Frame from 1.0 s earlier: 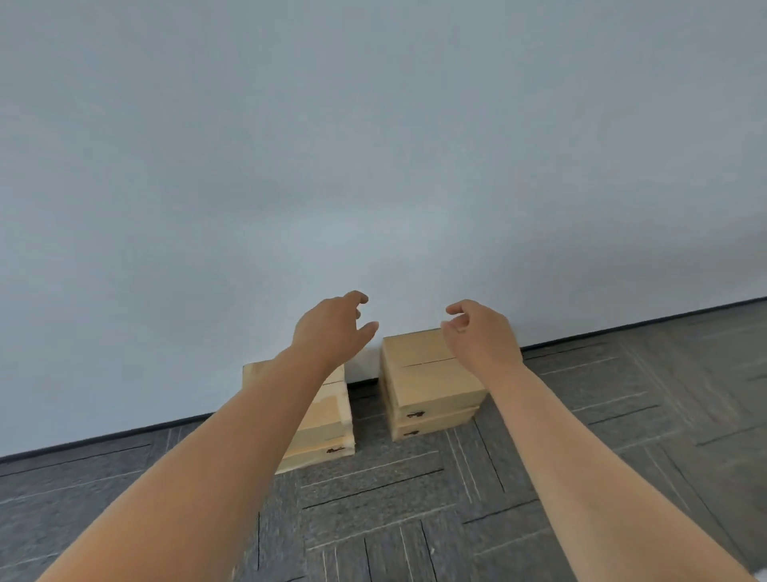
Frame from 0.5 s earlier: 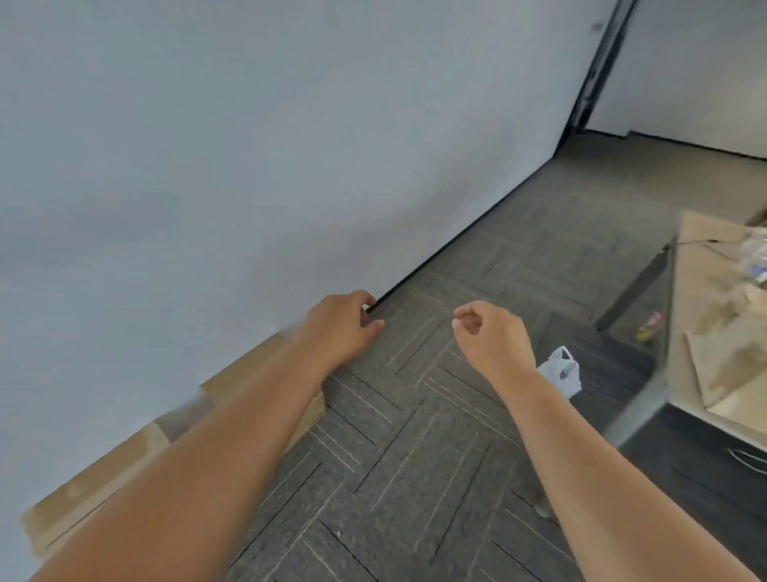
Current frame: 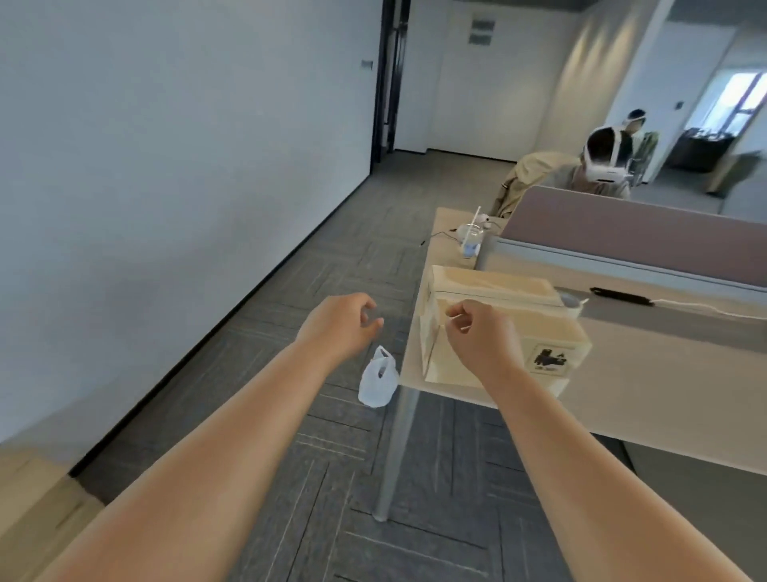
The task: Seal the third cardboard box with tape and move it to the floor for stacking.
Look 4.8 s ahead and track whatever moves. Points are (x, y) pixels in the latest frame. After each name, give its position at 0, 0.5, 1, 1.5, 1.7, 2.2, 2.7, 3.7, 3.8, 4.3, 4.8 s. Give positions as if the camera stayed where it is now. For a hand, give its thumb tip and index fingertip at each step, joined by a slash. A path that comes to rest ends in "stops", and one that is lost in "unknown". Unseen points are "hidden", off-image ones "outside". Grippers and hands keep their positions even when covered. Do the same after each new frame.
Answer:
taped brown PICO cardboard box: (501, 326) (501, 326) (501, 326) (485, 339) (466, 331) (295, 354) outside outside outside outside outside
left hand: (382, 317)/(375, 303) (484, 289)/(476, 281) (470, 286)/(454, 273) (471, 294)/(450, 284) (456, 293)/(432, 286) (266, 358)/(216, 358) unknown
right hand: (452, 319)/(446, 314) (567, 304)/(559, 298) (543, 291)/(555, 281) (537, 302)/(552, 296) (522, 291)/(530, 282) (347, 301)/(360, 272) outside outside outside outside outside

